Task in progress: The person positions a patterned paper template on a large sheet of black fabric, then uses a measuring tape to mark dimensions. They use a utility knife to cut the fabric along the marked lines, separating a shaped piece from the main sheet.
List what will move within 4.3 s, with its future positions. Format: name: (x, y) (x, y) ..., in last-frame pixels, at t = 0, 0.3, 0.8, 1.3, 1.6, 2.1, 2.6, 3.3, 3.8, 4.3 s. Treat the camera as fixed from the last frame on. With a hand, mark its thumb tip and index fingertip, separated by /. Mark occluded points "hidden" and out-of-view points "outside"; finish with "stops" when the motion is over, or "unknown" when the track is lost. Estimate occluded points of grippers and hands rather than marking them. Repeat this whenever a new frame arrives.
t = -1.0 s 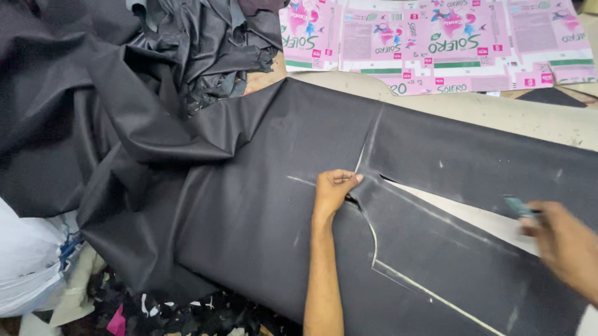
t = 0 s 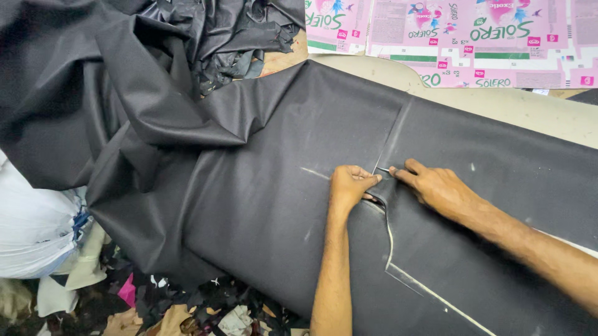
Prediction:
teal utility knife: (387, 171) (395, 176) (525, 217) (389, 153) (393, 158) outside stops
shaped black fabric panel: (458, 254) (463, 265) (493, 278) (494, 293) (530, 309) (562, 322) (526, 273) (516, 268) (505, 261) (518, 268)
left hand: (380, 176)/(373, 179) (380, 178)/(373, 179) (389, 185)/(383, 185) (389, 188)/(388, 186) (421, 226)/(423, 220) (414, 225)/(422, 219) (383, 178)/(378, 173) (389, 174)/(379, 170) (387, 173)/(377, 168) (392, 178)/(383, 169)
right hand: (417, 186)/(394, 169) (437, 198)/(404, 173) (545, 238)/(542, 216) (389, 175)/(402, 159) (394, 176)/(403, 165) outside outside outside outside outside

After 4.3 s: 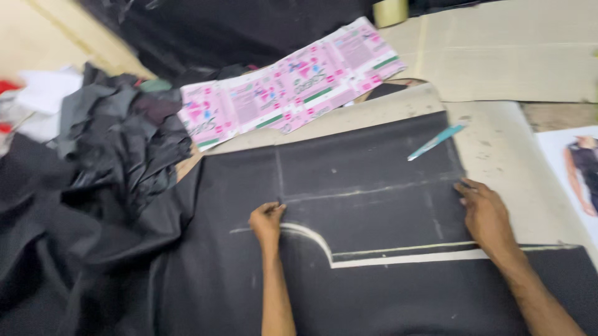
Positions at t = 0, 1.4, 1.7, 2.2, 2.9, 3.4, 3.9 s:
shaped black fabric panel: (383, 220) (373, 223) (371, 222) (371, 216) stops
yellow measuring tape: outside outside outside outside outside (323, 224) (437, 243)
left hand: (283, 206)/(276, 203) (273, 209)/(270, 212) (277, 209)/(282, 191) (271, 213)/(274, 191) (278, 190)/(278, 176) (289, 217)/(288, 203) (308, 259)/(305, 241)
right hand: (467, 201)/(457, 186) (441, 194)/(438, 183) (452, 211)/(444, 186) (484, 194)/(482, 173) (557, 112)/(581, 91) (410, 280)/(398, 268) (489, 275)/(475, 245)

